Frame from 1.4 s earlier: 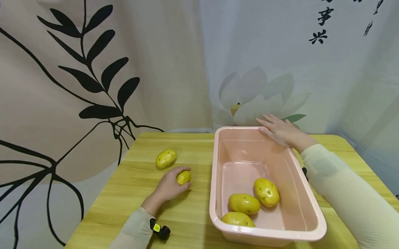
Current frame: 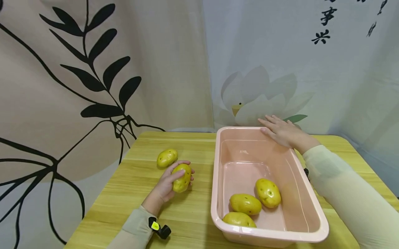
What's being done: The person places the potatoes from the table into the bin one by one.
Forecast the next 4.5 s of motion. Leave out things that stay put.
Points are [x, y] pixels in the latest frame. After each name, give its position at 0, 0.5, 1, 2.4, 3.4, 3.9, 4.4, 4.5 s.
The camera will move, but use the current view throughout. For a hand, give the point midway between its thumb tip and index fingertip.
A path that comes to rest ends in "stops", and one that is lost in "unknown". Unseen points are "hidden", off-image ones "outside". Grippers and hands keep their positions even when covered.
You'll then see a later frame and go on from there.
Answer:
yellow potato: [181, 178] [181, 178] [182, 173] [208, 151] [240, 147] [251, 156] [253, 161] [253, 161]
left hand: [184, 166] [182, 166] [183, 161] [210, 139] [247, 139] [259, 149] [262, 157] [263, 159]

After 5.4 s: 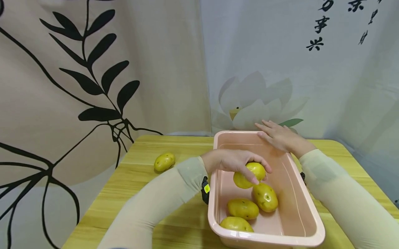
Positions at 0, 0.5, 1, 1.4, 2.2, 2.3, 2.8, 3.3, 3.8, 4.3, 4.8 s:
yellow potato: [249, 175] [247, 178] [245, 188] [249, 176] stops

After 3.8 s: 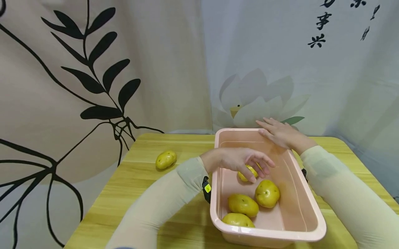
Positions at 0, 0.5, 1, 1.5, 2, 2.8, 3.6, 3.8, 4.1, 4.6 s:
left hand: [261, 174] [261, 174] [262, 169] [256, 161] [241, 154] [212, 146] [187, 146] [184, 147] [180, 150] [175, 153]

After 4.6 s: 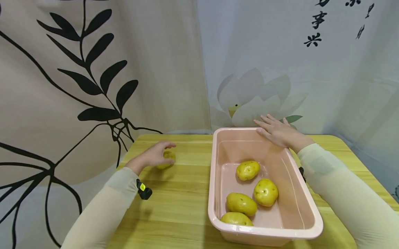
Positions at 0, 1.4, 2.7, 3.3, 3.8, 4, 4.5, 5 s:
yellow potato: [165, 160] [169, 158] [168, 156] [168, 157] [168, 157] [169, 157] [171, 155] [173, 156]

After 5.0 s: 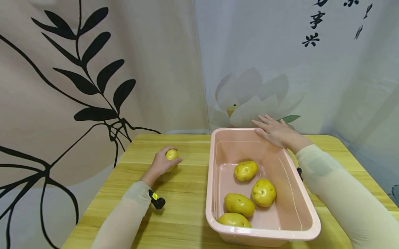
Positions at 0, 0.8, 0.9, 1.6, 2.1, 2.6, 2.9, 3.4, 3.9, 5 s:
yellow potato: [171, 156] [176, 155] [177, 155] [184, 154] [188, 152] [194, 149] [200, 147] [216, 146] [236, 147] [249, 162]
left hand: [176, 154] [181, 148] [181, 148] [189, 147] [193, 146] [200, 142] [206, 140] [224, 141] [245, 145] [259, 165]

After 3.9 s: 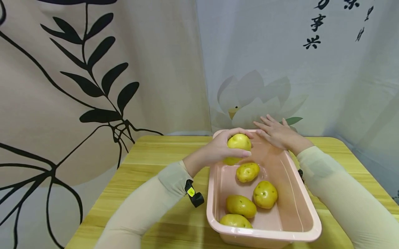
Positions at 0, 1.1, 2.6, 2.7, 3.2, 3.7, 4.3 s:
yellow potato: [238, 148] [250, 163] [237, 184] stops
left hand: [246, 146] [260, 166] [256, 180] [256, 179] [258, 179] [259, 177] unknown

